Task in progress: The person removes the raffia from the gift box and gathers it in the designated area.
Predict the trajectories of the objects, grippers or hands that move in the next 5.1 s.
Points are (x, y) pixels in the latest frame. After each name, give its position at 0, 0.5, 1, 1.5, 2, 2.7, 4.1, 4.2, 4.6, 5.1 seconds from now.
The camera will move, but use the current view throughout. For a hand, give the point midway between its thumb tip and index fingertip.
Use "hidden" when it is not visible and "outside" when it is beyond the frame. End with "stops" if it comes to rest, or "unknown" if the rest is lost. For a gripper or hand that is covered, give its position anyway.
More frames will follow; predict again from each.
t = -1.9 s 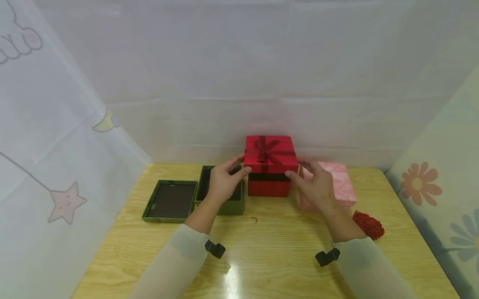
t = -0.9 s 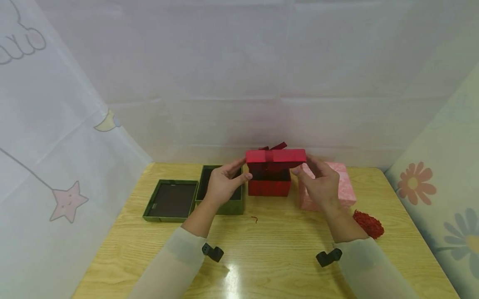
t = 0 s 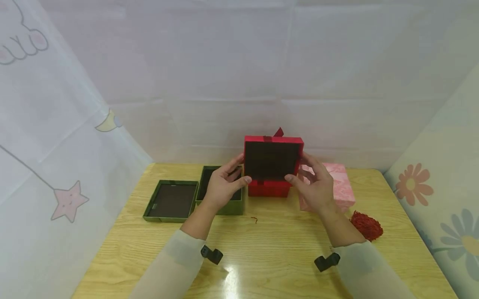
red gift box lid with ribbon bow: (273, 159) (268, 166) (261, 168) (256, 169) (253, 172) (245, 178) (222, 193) (219, 194) (211, 197) (201, 203)
left hand: (240, 166) (236, 169) (227, 171) (224, 177) (223, 179) (215, 185) (190, 201) (188, 202) (179, 206) (168, 212)
right hand: (288, 165) (284, 170) (278, 177) (274, 181) (271, 183) (262, 190) (240, 205) (237, 206) (230, 210) (220, 216)

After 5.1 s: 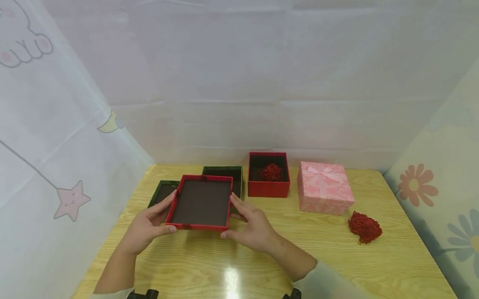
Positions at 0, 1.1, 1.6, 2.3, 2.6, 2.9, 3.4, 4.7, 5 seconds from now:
red gift box lid with ribbon bow: (201, 203) (179, 213) (177, 221) (175, 238) (172, 243) (171, 246) (172, 243) (171, 236) (171, 236)
left hand: (168, 211) (142, 226) (137, 235) (134, 250) (132, 253) (134, 255) (135, 253) (135, 241) (141, 230)
right hand: (220, 215) (198, 228) (192, 237) (187, 253) (185, 257) (185, 259) (185, 256) (193, 244) (199, 238)

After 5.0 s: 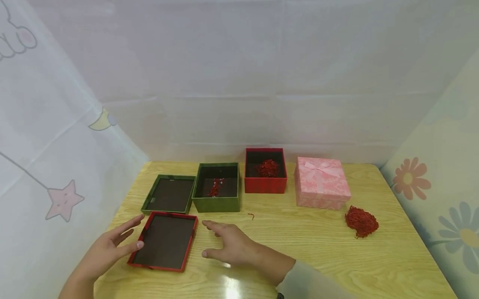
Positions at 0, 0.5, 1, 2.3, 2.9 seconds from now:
left hand: (136, 229) (156, 214) (176, 201) (228, 177) (243, 170)
right hand: (195, 236) (207, 229) (223, 216) (258, 178) (260, 167)

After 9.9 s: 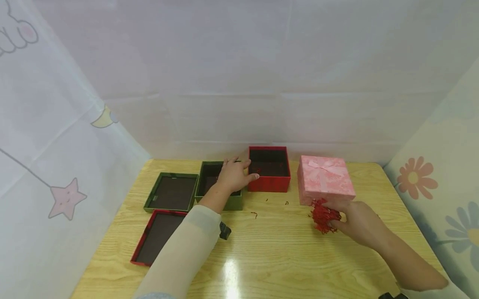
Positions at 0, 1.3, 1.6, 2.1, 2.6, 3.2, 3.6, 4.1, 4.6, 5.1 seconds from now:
clump of red raffia: (324, 216) (342, 232) stops
left hand: (249, 168) (249, 168) (249, 168) (254, 167) (270, 172) (289, 182) (297, 185) (303, 188) stops
right hand: (318, 215) (336, 232) (336, 234) (335, 231) (341, 208) (344, 197) (342, 192) (339, 190) (339, 189) (342, 185)

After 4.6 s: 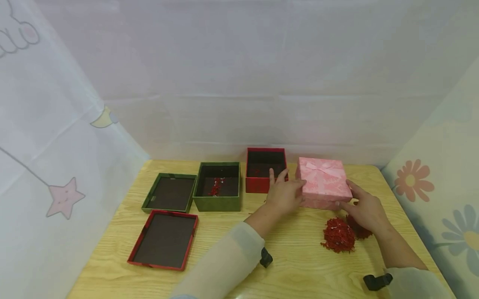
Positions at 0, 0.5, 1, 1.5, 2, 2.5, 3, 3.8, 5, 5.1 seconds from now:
pink gift box lid with ribbon bow: (324, 179) (326, 177) (329, 173) (324, 170) (316, 168) (311, 171) (301, 170) (284, 174) (261, 191) (259, 193)
left hand: (300, 189) (302, 187) (304, 184) (295, 179) (283, 173) (273, 171) (264, 173) (253, 179) (231, 199) (229, 201)
right hand: (336, 190) (339, 187) (343, 185) (340, 183) (334, 178) (328, 178) (321, 179) (306, 184) (279, 204) (277, 206)

